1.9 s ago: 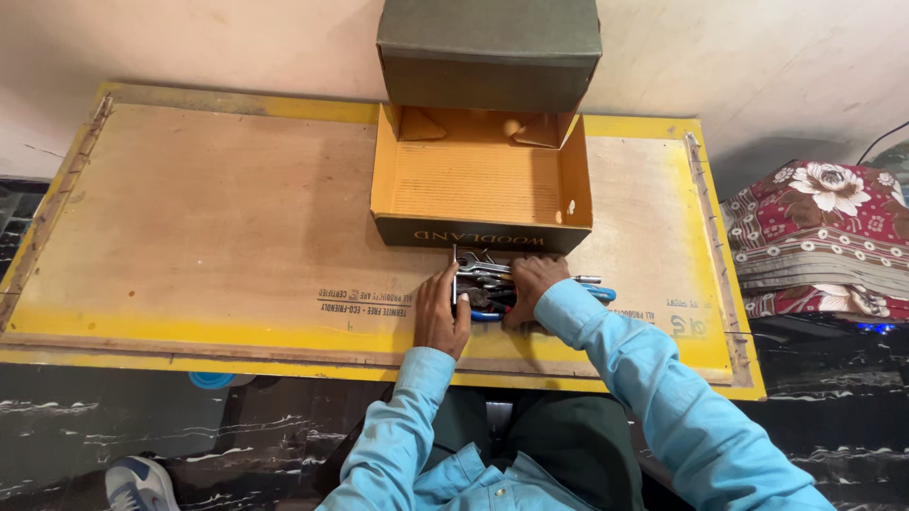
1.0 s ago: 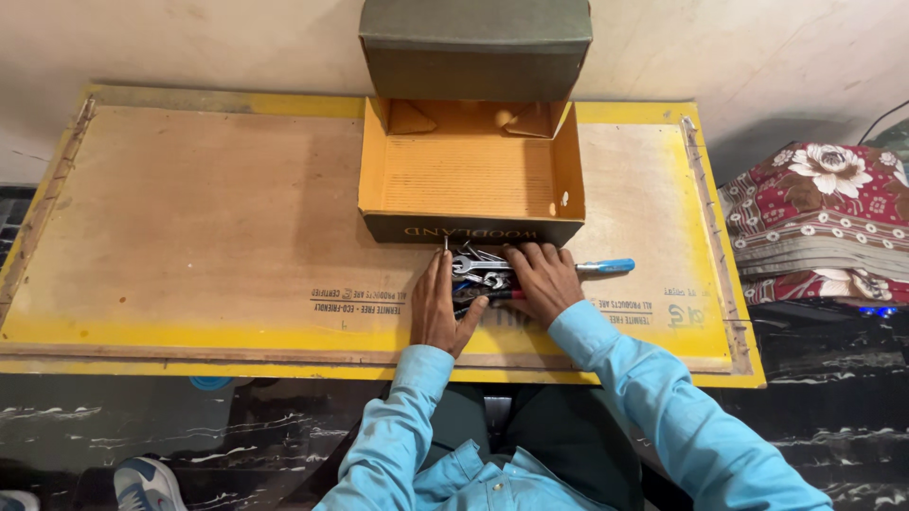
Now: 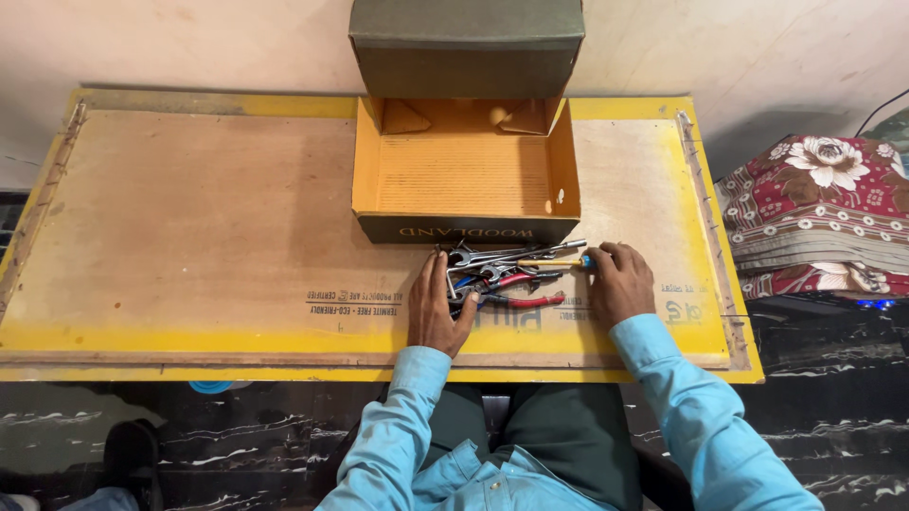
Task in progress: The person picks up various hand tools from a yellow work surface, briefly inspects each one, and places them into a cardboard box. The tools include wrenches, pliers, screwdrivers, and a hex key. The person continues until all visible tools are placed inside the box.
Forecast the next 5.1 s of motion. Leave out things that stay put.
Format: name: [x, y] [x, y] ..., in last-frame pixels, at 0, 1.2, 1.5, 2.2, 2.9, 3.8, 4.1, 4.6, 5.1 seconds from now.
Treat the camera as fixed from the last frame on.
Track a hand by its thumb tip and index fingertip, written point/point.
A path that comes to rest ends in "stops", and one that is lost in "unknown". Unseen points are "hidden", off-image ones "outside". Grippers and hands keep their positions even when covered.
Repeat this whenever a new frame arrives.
T-handle socket wrench: [517, 257] [499, 262] [503, 262] [497, 266] [489, 271] [496, 264] [500, 268] [496, 284] [493, 286]
blue-handled screwdriver: [565, 261] [511, 252] [511, 264] [576, 274] [574, 283] [537, 278] [546, 284] [588, 281] [501, 256]
red-handled pliers: [511, 294] [505, 288] [503, 292] [492, 290] hidden [488, 288] stops
blue-handled pliers: [474, 287] [470, 290] [472, 298] [468, 297] [460, 295] [452, 271] [454, 277] [460, 293] [460, 293]
large silver open-end wrench: [483, 257] hidden hidden hidden hidden [456, 304] [456, 309] [450, 304] [449, 306]
left hand: [473, 297]/[439, 254] [465, 291]/[438, 256] [451, 287]/[434, 257] [447, 291]/[434, 260] [438, 293]/[427, 255] [451, 292]/[425, 260] stops
right hand: [598, 274]/[591, 250] [513, 311]/[520, 245] [514, 318]/[513, 242] [510, 303]/[514, 265] [501, 301]/[503, 265] [556, 289]/[564, 261] [571, 288]/[566, 266] [623, 294]/[618, 277] [544, 276]/[550, 260]

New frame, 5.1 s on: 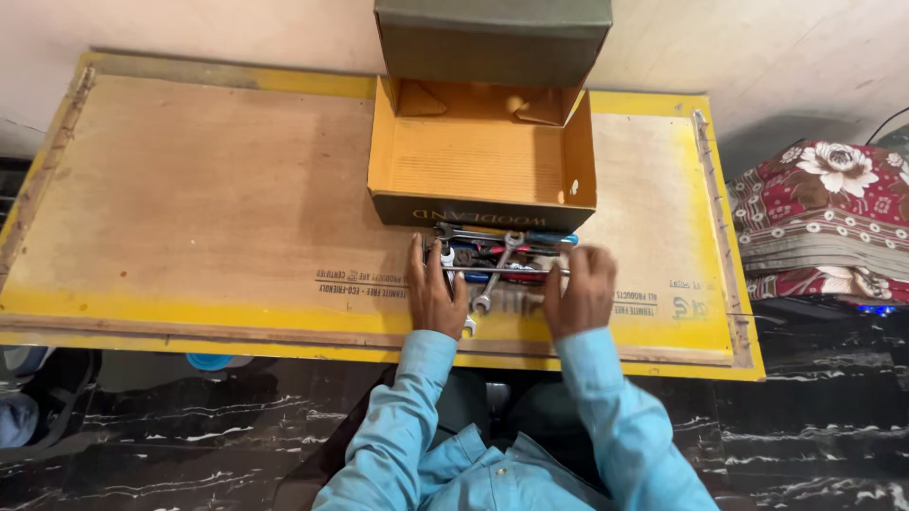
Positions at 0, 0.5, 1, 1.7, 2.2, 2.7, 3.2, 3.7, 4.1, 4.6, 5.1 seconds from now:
T-handle socket wrench: [504, 271] [509, 272] [505, 275] [505, 275] [505, 275] [505, 275] [505, 275] [505, 275] [505, 275] [497, 283] [501, 291]
red-handled pliers: [508, 261] [508, 261] [508, 261] [508, 261] [508, 261] [508, 261] [508, 261] [508, 261] [508, 261] [503, 270] [499, 277]
large silver open-end wrench: [457, 291] [451, 275] [488, 322] [486, 301] [491, 315] [492, 240] [470, 251] [470, 251] [470, 251] [467, 254] [472, 245]
slim silver wrench: [497, 273] [497, 273] [497, 273] [481, 292] [496, 297] hidden hidden hidden hidden hidden hidden
left hand: [458, 276]/[435, 241] [457, 273]/[431, 243] [458, 276]/[432, 243] [454, 274]/[429, 242] [433, 270]/[421, 242] [428, 268]/[420, 242] [423, 274]/[423, 243] [435, 280]/[420, 246] [429, 281]/[422, 243] [441, 278]/[426, 245] [457, 276]/[426, 242]
right hand: [556, 264]/[563, 248] [459, 327]/[471, 307] [499, 338]/[516, 326] [505, 312]/[509, 297] [514, 335]/[528, 321] [522, 241]/[531, 220] [455, 313]/[464, 293] [465, 313]/[471, 300] [503, 288]/[497, 283] [493, 296]/[501, 237] [498, 293]/[506, 250]

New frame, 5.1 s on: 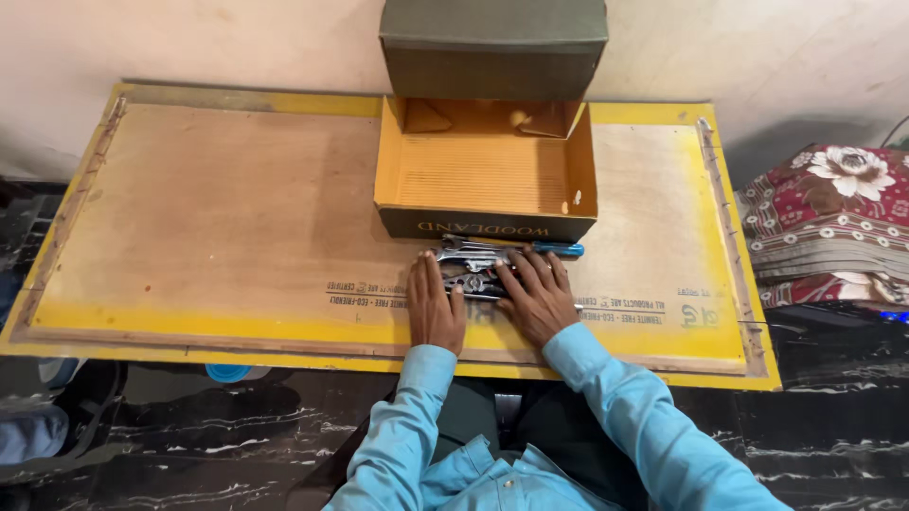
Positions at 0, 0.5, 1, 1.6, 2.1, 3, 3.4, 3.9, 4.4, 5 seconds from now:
T-handle socket wrench: [491, 298] [492, 309] [497, 313] [521, 322] [516, 322] [504, 321] [494, 326] stops
red-handled pliers: [491, 285] [491, 290] [497, 299] [522, 299] [509, 302] stops
left hand: [458, 286]/[427, 253] [471, 296]/[443, 258] [475, 299]/[449, 260] [485, 301]/[448, 260] [475, 303]/[445, 262] [435, 334]/[409, 307] [428, 332]/[413, 303] [434, 325]/[421, 310] [427, 320]/[430, 303] [409, 318]/[421, 299]
right hand: [498, 302]/[504, 260] [502, 300]/[516, 260] [499, 312]/[501, 277] [564, 261]/[589, 233] [564, 296]/[591, 268] [561, 324]/[575, 299] [553, 336]/[550, 324] [561, 335]/[560, 324] [566, 339]/[566, 328] [565, 350]/[563, 327]

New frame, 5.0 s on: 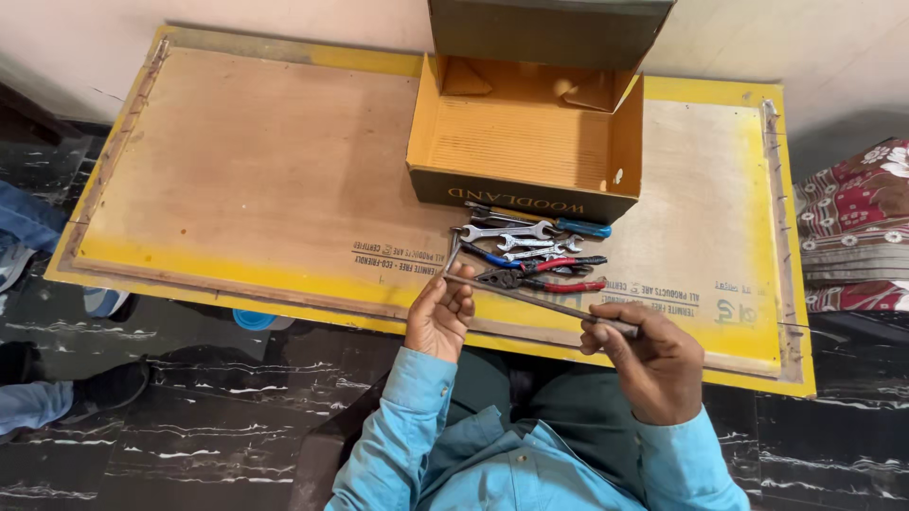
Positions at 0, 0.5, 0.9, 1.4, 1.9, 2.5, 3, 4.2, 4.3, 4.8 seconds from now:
T-handle socket wrench: [537, 302] [544, 296] [536, 299] [536, 297] [524, 304] [532, 291] [513, 263] [512, 92] [512, 91] [458, 84]
left hand: [438, 284]/[452, 266] [455, 276]/[471, 261] [469, 279]/[479, 262] [465, 277]/[475, 264] [468, 280]/[478, 272] [474, 274]/[479, 264] [489, 255]/[494, 246] [527, 180]/[509, 177] [527, 182]/[509, 180] [524, 187]/[507, 182]
right hand: [600, 333]/[600, 309] [623, 317]/[615, 304] [617, 319]/[606, 328] [599, 334]/[601, 305] [555, 339]/[571, 319] [598, 318]/[604, 312] [551, 290]/[550, 274] [542, 105]/[546, 102] [540, 104]/[545, 101] [538, 91]/[540, 81]

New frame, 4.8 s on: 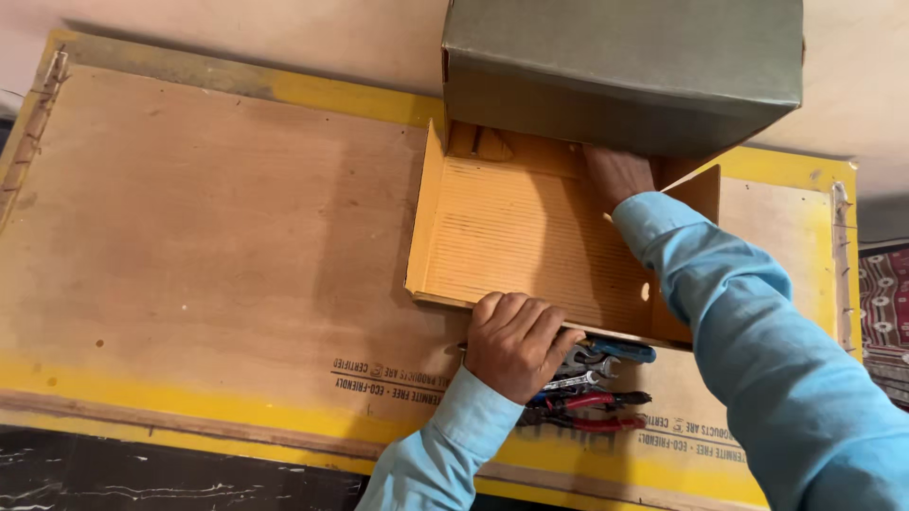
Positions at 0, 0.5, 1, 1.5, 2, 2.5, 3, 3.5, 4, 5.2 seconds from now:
T-handle socket wrench: [479, 139] [475, 137] [588, 139] stops
red-handled pliers: [574, 413] [574, 413] [574, 413] [574, 413] [574, 413] [574, 413] [574, 413] [574, 413] [588, 420] [588, 367]
metal hex key: [476, 371] [476, 371] [476, 371] [476, 371] [473, 349] [469, 363] [466, 377] hidden hidden hidden
left hand: [579, 331]/[557, 321] [582, 330]/[556, 320] [577, 335]/[574, 314] outside outside outside [448, 475]/[461, 453] [546, 419]/[532, 382] [553, 426]/[535, 383] [539, 439]/[513, 378]
right hand: [578, 151]/[580, 138] [590, 166]/[588, 156] [579, 232]/[584, 204] [545, 390]/[546, 372] [465, 385]/[462, 367] [460, 401]/[473, 375] [462, 404]/[473, 381] [609, 375]/[604, 359] [613, 468]/[643, 422] [619, 406]/[633, 368]

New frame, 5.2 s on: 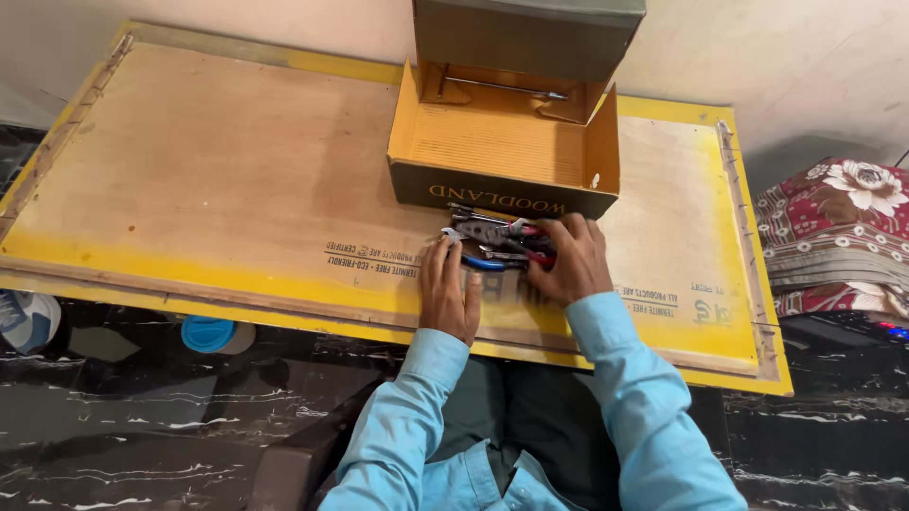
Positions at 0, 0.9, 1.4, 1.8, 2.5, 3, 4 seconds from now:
blue-handled screwdriver: [508, 219] [508, 219] [508, 219] [508, 219] [561, 225] [660, 245] [525, 316]
blue-handled pliers: [490, 263] [497, 268] [506, 266] stops
left hand: [475, 275]/[456, 240] [483, 274]/[452, 233] [482, 276]/[458, 239] [485, 280]/[461, 240] [485, 281]/[467, 243] [482, 280]/[460, 244] [483, 268]/[497, 269]
right hand: [537, 261]/[542, 224] [526, 265]/[531, 229] [546, 274]/[549, 236] [599, 246]/[610, 226] [612, 231]/[606, 222] [710, 258]/[705, 249] [544, 366]/[554, 339]

